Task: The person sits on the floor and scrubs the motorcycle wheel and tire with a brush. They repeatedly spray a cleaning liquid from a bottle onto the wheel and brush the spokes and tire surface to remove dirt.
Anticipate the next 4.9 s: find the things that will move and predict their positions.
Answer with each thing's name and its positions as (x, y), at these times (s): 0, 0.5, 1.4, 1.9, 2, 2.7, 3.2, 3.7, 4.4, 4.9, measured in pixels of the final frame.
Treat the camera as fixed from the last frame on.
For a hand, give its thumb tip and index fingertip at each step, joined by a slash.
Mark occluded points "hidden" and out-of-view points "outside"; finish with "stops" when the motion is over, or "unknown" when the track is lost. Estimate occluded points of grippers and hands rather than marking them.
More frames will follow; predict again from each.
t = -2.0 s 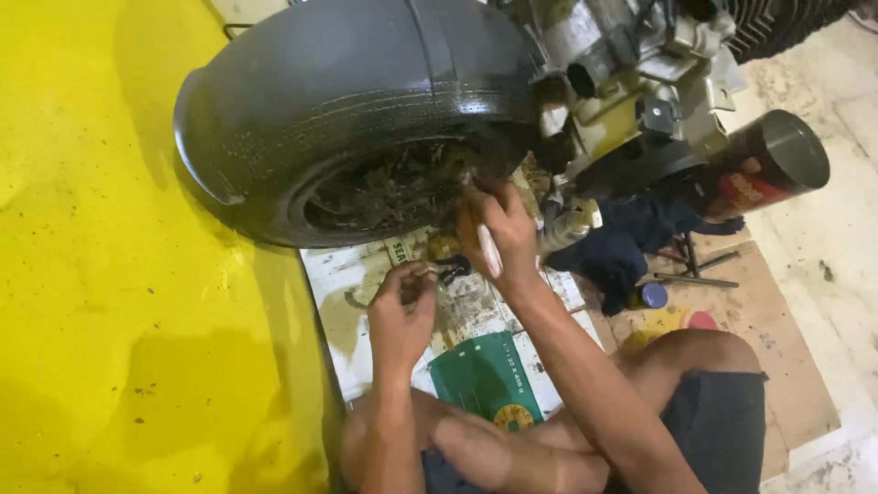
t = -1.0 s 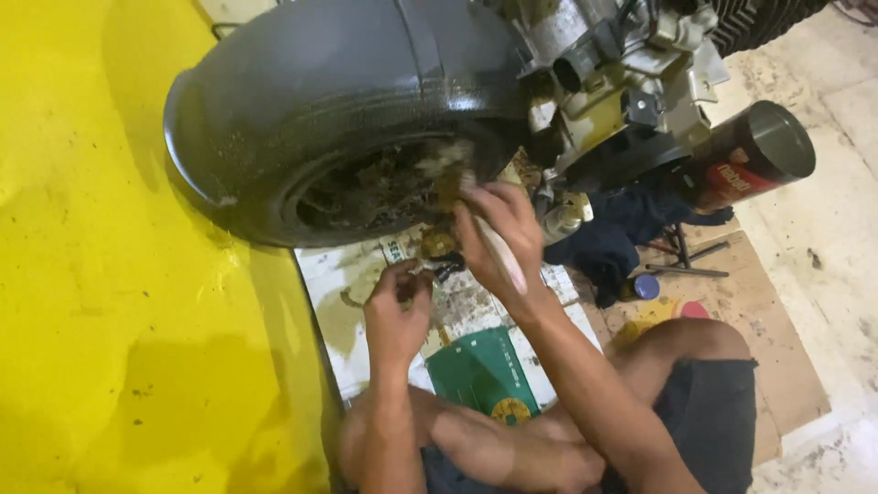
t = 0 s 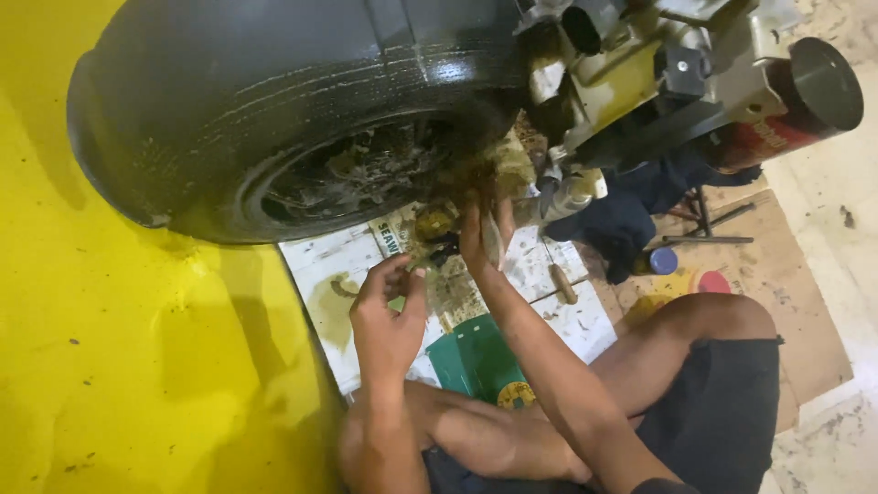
white-handled cleaning brush: (487, 220) (424, 248) (279, 288) (332, 277) (284, 278) (285, 274) (247, 311) (464, 205) (499, 210) (492, 224)
left hand: (416, 273)/(408, 258) (446, 327)/(440, 332) (370, 492)/(395, 452) (389, 474)/(417, 441) (387, 481)/(418, 448) (419, 483)/(441, 454) (416, 482)/(448, 455) (447, 484)/(464, 455) (452, 463)/(468, 440) (458, 455)/(476, 433)
right hand: (478, 198)/(486, 185) (432, 245)/(432, 241) (256, 285)/(264, 255) (335, 258)/(321, 248) (278, 256)/(263, 244) (280, 244)/(255, 245) (238, 268)/(241, 282) (443, 173)/(456, 164) (488, 195)/(495, 177) (485, 212)/(478, 204)

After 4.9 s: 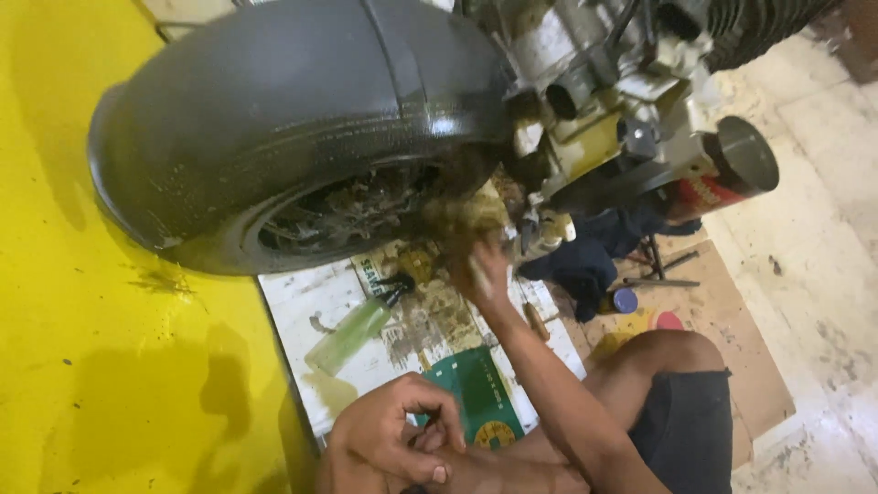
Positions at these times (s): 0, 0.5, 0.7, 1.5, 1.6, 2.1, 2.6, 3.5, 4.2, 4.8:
white-handled cleaning brush: (471, 254) (558, 316) (533, 259) (476, 237) (485, 233) (517, 222) (483, 233) (474, 198) (482, 204) (482, 190)
left hand: (447, 464)/(462, 446) (433, 478)/(454, 449) (439, 478)/(456, 450) (448, 456)/(456, 443) (452, 457)/(456, 443) (457, 460)/(462, 446) (454, 470)/(461, 448) (488, 261)/(480, 245) (464, 240)/(465, 228) (451, 268)/(456, 258)
right hand: (464, 243)/(458, 235) (517, 339)/(511, 304) (510, 272)/(476, 272) (471, 242)/(468, 252) (461, 270)/(460, 261) (472, 293)/(494, 292) (444, 269)/(476, 270) (432, 250)/(440, 240) (407, 252)/(438, 253) (392, 218)/(418, 228)

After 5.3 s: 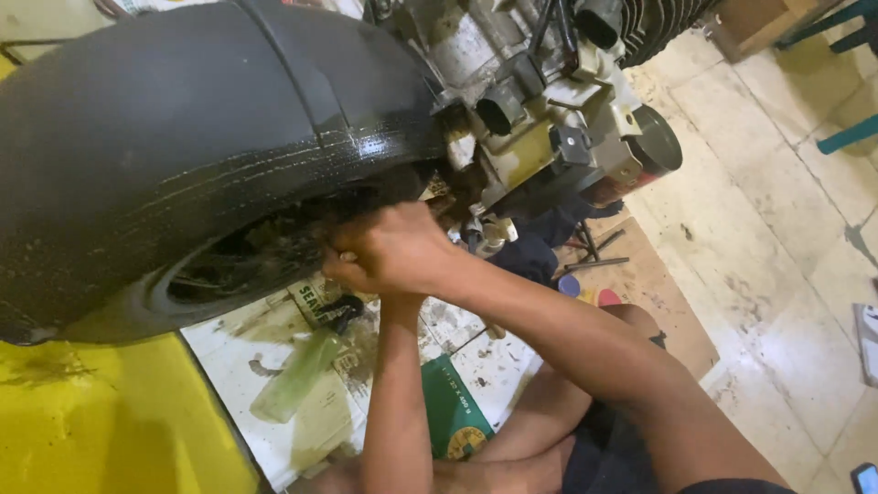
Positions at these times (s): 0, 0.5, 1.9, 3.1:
white-handled cleaning brush: (405, 229) (439, 247) (439, 232) (413, 255)
left hand: (386, 304)/(393, 294) (387, 301)/(398, 291) (414, 270)/(433, 257) (443, 268)/(451, 250)
right hand: (327, 259)/(356, 259) (370, 332)/(404, 320) (369, 318)/(414, 304) (381, 294)/(412, 300)

